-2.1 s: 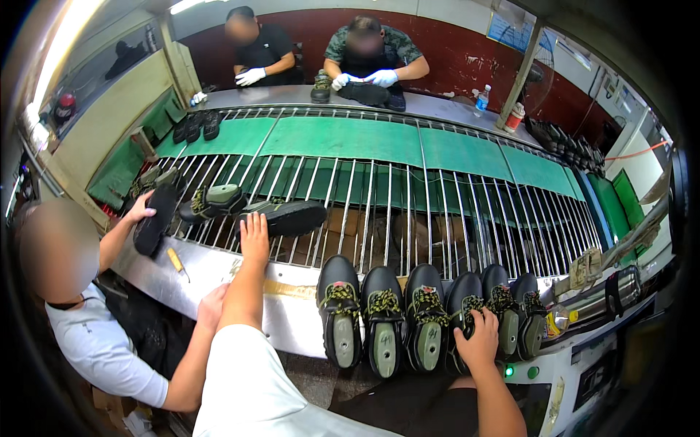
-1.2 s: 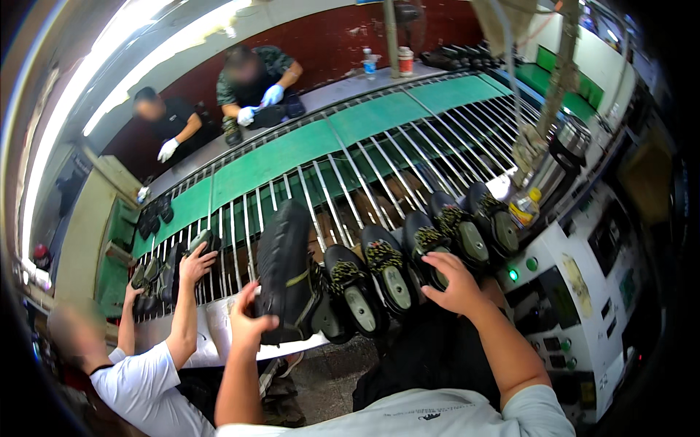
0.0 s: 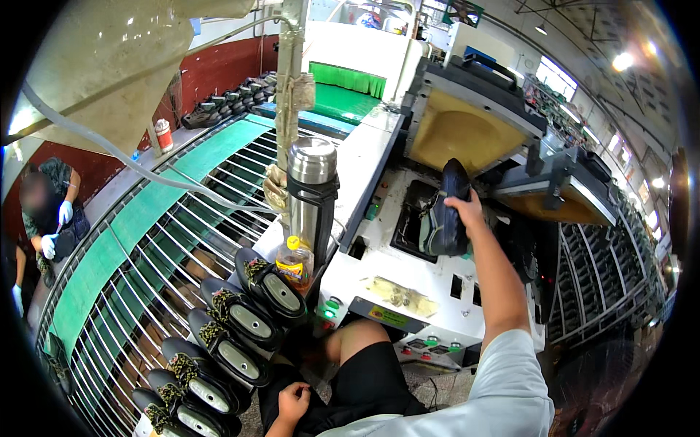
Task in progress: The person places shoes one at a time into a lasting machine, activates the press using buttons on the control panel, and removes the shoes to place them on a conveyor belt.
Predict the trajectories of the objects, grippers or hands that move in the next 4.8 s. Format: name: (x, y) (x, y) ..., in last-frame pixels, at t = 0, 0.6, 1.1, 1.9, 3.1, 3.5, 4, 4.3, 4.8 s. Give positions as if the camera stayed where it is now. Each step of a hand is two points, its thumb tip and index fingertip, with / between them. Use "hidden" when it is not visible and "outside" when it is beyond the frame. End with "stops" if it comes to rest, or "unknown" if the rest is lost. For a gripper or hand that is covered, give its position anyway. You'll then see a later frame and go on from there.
black safety shoe with yellow laces: (448, 210) (425, 209) stops
black safety shoe with yellow laces: (518, 243) (518, 243) (519, 244) (538, 278) hidden outside outside stops
left hand: (308, 389)/(308, 387) (302, 386)/(304, 384) (339, 321)/(325, 302) (310, 385)/(314, 377) outside outside outside unknown
right hand: (451, 203)/(469, 189) (420, 205)/(439, 200) (498, 260)/(509, 249) (521, 283)/(544, 283) outside outside/(179, 436) outside/(168, 430) outside/(175, 435) outside

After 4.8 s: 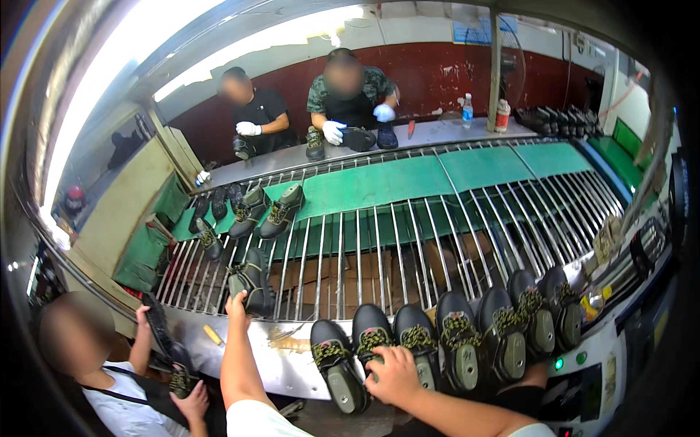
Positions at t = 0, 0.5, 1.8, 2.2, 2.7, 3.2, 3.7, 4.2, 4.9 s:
black safety shoe with yellow laces: (252, 282) (405, 417) hidden hidden hidden hidden hidden hidden hidden
left hand: (243, 295)/(245, 291) outside/(330, 404) (504, 404)/(505, 404) (517, 418)/(516, 417) unknown
right hand: (372, 376)/(372, 368) (394, 398)/(389, 384) unknown

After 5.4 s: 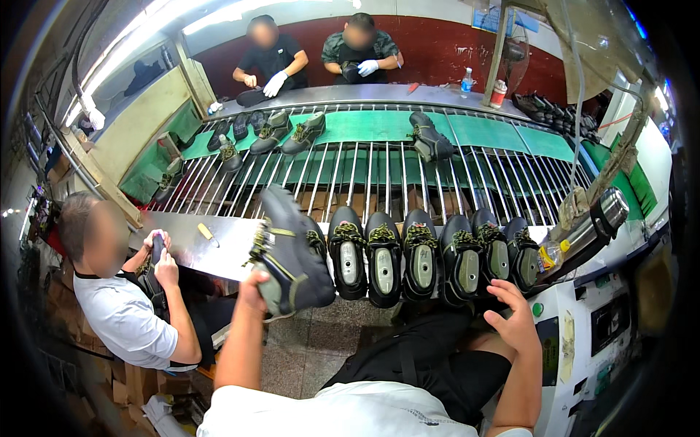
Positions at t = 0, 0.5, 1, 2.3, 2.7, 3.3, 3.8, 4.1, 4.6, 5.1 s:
black safety shoe with yellow laces: (290, 257) (269, 243) (281, 246) stops
black safety shoe with yellow laces: (431, 138) (431, 138) (431, 138) (433, 132) (441, 182) (432, 199) (448, 228) (527, 328) (619, 333) (612, 322)
left hand: (265, 276)/(281, 256) (267, 245)/(268, 241) (279, 206)/(270, 191) (425, 134)/(424, 136) (432, 162)/(429, 169) (424, 183)/(430, 191) (411, 226)/(425, 227) (493, 335)/(501, 319) (478, 348)/(478, 347) (482, 344)/(489, 330)
right hand: (486, 317)/(490, 291) (486, 316)/(491, 297) (472, 305)/(477, 291) (503, 352)/(504, 351) (496, 345)/(497, 344) (478, 373)/(480, 372) (473, 367)/(495, 350) (534, 354)/(540, 334) (625, 333)/(632, 345) (617, 317)/(625, 330)

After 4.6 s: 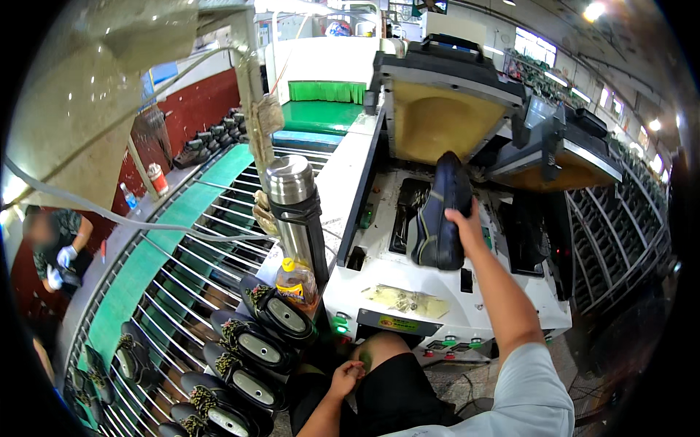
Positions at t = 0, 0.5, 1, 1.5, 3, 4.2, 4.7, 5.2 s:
black safety shoe with yellow laces: (527, 227) (527, 227) (529, 215) (534, 213) (267, 321) stops
black safety shoe with yellow laces: (443, 213) (425, 208) (421, 208) hidden hidden hidden hidden hidden
black safety shoe with yellow laces: (136, 355) (136, 355) (136, 355) (136, 355) (136, 355) (141, 340) (132, 364) (460, 345)
left hand: (359, 368)/(359, 365) (356, 365)/(346, 350) (352, 341)/(336, 322) (351, 368)/(351, 362) (255, 321)/(227, 319) (136, 353)/(136, 351) (121, 391)/(134, 385) outside/(379, 387)
right hand: (448, 214)/(470, 197) (423, 207)/(445, 195) (520, 227)/(535, 212) (529, 232)/(549, 219) (358, 388)/(353, 351) (264, 345)/(259, 315) (268, 393)/(263, 365) (462, 399)/(459, 336)

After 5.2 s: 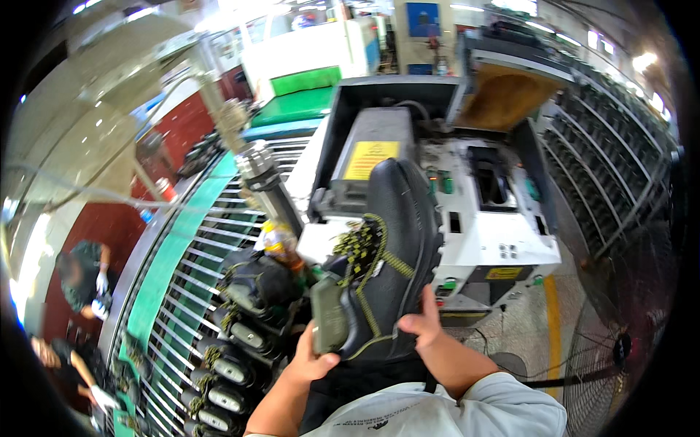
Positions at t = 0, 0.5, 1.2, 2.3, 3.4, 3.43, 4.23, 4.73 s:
black safety shoe with yellow laces: hidden hidden hidden hidden (387, 169) (383, 188) (230, 317) (233, 314)
black safety shoe with yellow laces: (383, 262) (505, 154) (490, 164) hidden hidden hidden hidden hidden
left hand: (334, 357)/(330, 311) (328, 352)/(327, 348) (425, 317)/(424, 315) (329, 319)/(331, 319) (342, 313)/(347, 307) (351, 311)/(357, 302) (219, 333)/(221, 323) (221, 331)/(225, 321)
right hand: (398, 321)/(405, 264) (503, 168)/(523, 141) (504, 205)/(512, 194) (414, 269)/(418, 268) (398, 177)/(407, 153) (405, 193)/(409, 166) (304, 329)/(294, 315) (307, 339)/(299, 328)

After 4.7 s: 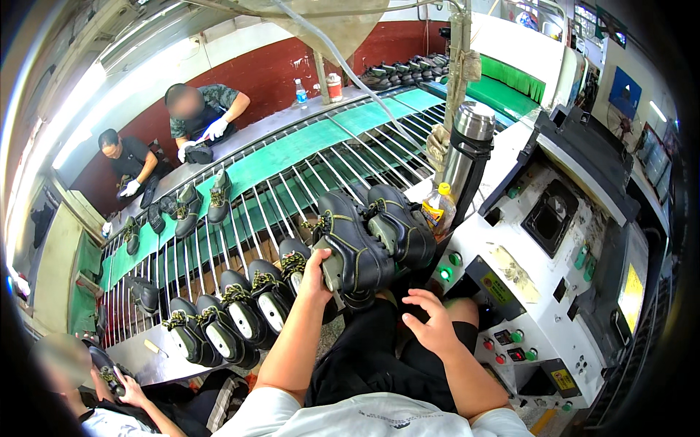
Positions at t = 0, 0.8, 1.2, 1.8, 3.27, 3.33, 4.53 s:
black safety shoe with yellow laces: (352, 244) (323, 263) (322, 269) (328, 277) (382, 296) stops
black safety shoe with yellow laces: hidden hidden hidden hidden (615, 289) (623, 293) (592, 294)
left hand: (329, 252)/(338, 244) (303, 257)/(306, 254) (296, 263)/(297, 262) (295, 265)/(291, 261) (324, 254)/(323, 251) (317, 253)/(316, 252) (381, 284)/(386, 276)
right hand: (407, 317)/(408, 302) (425, 345)/(427, 341) (423, 344)/(424, 340) (347, 316)/(352, 280) (594, 317)/(609, 310) (609, 309)/(627, 304) (563, 334)/(590, 303)

